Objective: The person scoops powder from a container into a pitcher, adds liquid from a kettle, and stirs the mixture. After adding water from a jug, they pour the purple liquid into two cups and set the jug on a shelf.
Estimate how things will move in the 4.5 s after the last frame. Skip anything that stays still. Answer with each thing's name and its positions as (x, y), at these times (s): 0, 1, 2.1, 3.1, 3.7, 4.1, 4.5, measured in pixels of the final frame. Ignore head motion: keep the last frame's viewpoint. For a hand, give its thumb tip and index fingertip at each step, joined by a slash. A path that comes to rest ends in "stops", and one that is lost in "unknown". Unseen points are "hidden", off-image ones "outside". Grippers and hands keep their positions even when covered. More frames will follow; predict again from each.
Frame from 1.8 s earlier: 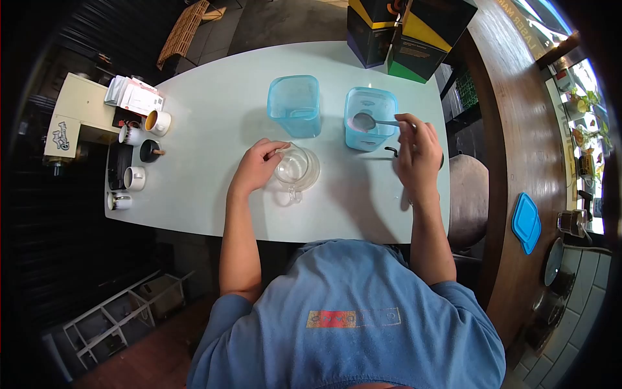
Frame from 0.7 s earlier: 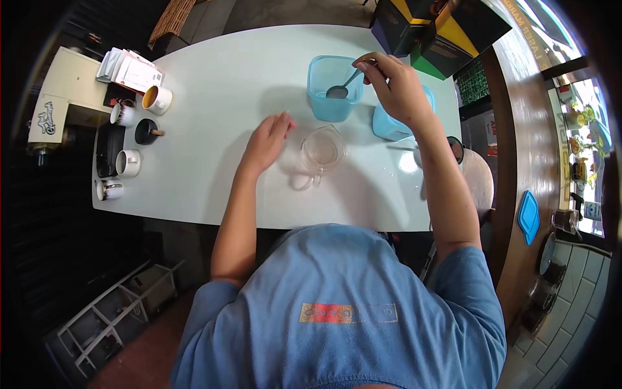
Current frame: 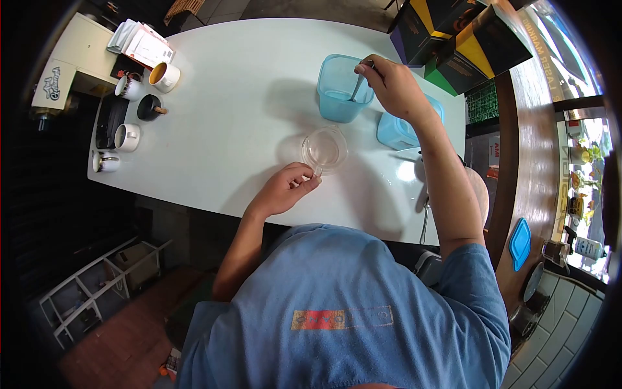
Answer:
clear glass pitcher: (325, 151) (299, 143) (302, 152) (298, 150) (313, 139) (306, 149) (301, 150)
long metal spoon: (359, 84) (390, 62) (358, 80) (365, 80) (383, 106) (402, 84) (355, 85)
left hand: (318, 179)/(315, 177) (280, 163)/(287, 170) (281, 173)/(287, 174) (278, 168)/(284, 168) (284, 153)/(293, 157) (279, 164)/(286, 164) (273, 165)/(282, 166)
right hand: (361, 67)/(365, 70) (439, 40)/(428, 46) (380, 63)/(376, 59) (394, 53)/(391, 61) (440, 110)/(431, 106) (457, 105)/(451, 93) (363, 67)/(367, 73)

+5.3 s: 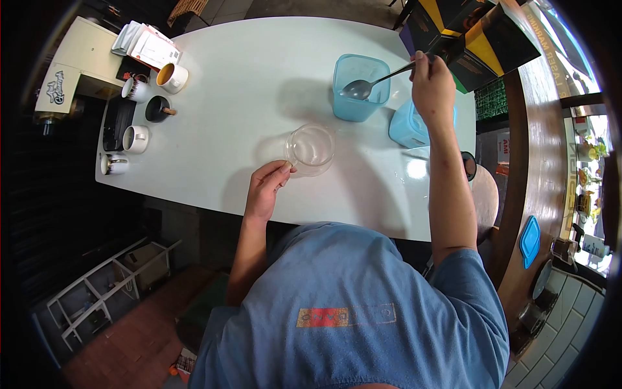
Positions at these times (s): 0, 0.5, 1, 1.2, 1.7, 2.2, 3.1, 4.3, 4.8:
clear glass pitcher: (311, 150) (326, 142) (323, 143) (318, 163) (300, 174) (295, 172) (308, 163) stops
long metal spoon: (384, 78) (413, 83) (415, 99) (395, 90) (366, 89) (363, 86) (407, 82) (366, 90) (375, 95)
left hand: (286, 164)/(294, 166) (298, 153)/(308, 158) (293, 157)/(302, 164) (286, 174)/(294, 174) (271, 191)/(278, 190) (267, 187)/(275, 188) (278, 173)/(286, 175) stops
right hand: (418, 53)/(415, 62) (477, 79)/(463, 78) (460, 132)/(458, 121) (428, 90)/(424, 84) (373, 70)/(378, 78) (370, 67)/(376, 74) (471, 70)/(453, 72) (390, 78)/(390, 78) (389, 87)/(402, 79)

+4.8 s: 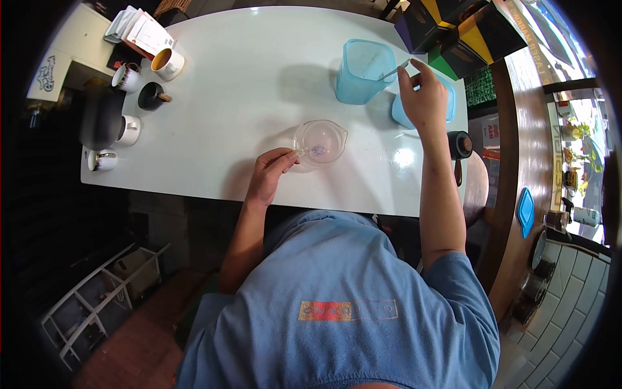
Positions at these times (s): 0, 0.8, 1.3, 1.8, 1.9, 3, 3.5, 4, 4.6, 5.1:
clear glass pitcher: (320, 143) (384, 157) (404, 163) stops
black gooseneck kettle: (457, 145) (457, 145) (460, 147) (481, 156) (480, 156) (470, 150) (470, 152) (473, 154) (481, 157) (476, 153)
left hand: (291, 152)/(297, 154) (356, 156)/(361, 159) (381, 159)/(384, 162) (385, 157)/(387, 164) (384, 158)/(386, 164) (417, 361)/(421, 348) (454, 385)/(491, 351) outside/(482, 348) outside/(490, 341) (452, 381)/(506, 338)
right hand: (401, 68)/(411, 62) (458, 169)/(449, 176) (463, 164)/(451, 166) (483, 183)/(470, 181) (482, 184)/(470, 183) (474, 179)/(467, 173) (473, 182)/(466, 176) (475, 184)/(468, 177) (484, 188)/(477, 180) (482, 183)/(474, 177)

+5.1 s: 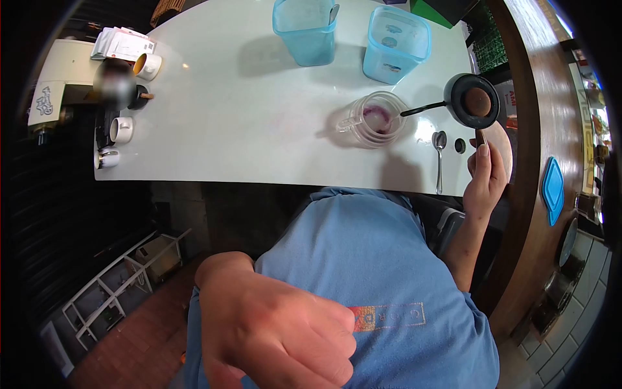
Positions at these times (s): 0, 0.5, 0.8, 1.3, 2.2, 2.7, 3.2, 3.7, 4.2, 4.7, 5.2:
black gooseneck kettle: (470, 100) (462, 87) (461, 89) (469, 109) (468, 90) (465, 99) (456, 99) stops
small metal spoon: (439, 159) (439, 159) (439, 159) (439, 159) (439, 159) (439, 159) (439, 159) (439, 159) (441, 160) (408, 121) (383, 116)
left hand: outside (342, 131)/(335, 126) (355, 122)/(355, 128) (356, 129)/(356, 137) (352, 128)/(354, 139) (345, 127)/(347, 137) (349, 130)/(353, 140) (353, 129)/(352, 145) unknown
right hand: (484, 144)/(474, 136) (474, 130)/(466, 122) (472, 132)/(466, 125) (479, 153)/(473, 144) (480, 135)/(473, 127) (484, 133)/(467, 127) (470, 121)/(455, 123) (480, 135)/(473, 135) (443, 182)/(447, 185) (425, 125)/(425, 119) (396, 120)/(394, 113)

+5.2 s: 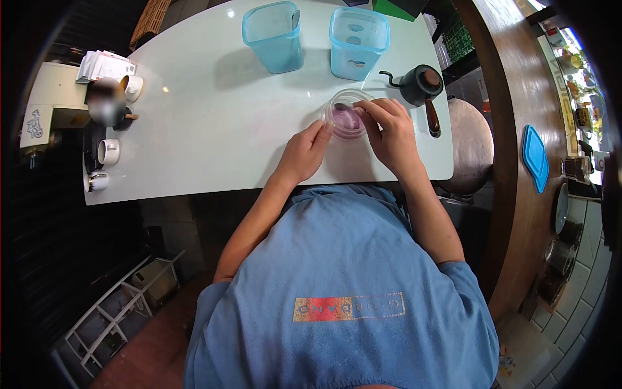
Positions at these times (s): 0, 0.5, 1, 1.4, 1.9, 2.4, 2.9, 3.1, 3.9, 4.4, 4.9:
small metal spoon: (351, 107) (353, 105) (354, 107) (362, 109) (356, 102) (352, 117) (345, 105) (359, 118) (350, 106) (363, 105) (358, 108)

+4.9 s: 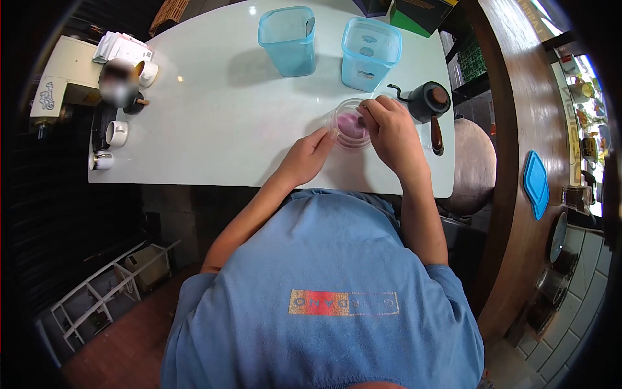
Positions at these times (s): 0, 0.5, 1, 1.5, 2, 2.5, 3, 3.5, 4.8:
clear glass pitcher: (352, 123) (352, 123) (353, 124) (353, 124) (321, 123) (260, 132) (233, 122) (227, 116) (228, 116)
long metal spoon: (309, 27) (309, 27) (309, 27) (309, 27) (309, 27) (306, 22) (284, 32) (294, 26) (288, 32)
small metal spoon: (363, 119) (362, 117) (361, 121) (357, 115) (225, 107) stops
right hand: (365, 111)/(367, 109) (363, 109)/(367, 108) (364, 108)/(367, 107) (367, 102)/(372, 91) (340, 73)/(351, 55) (297, 19)/(310, 20) (287, 17)/(292, 19) (298, 3)/(303, 11) (291, 15)/(296, 21)

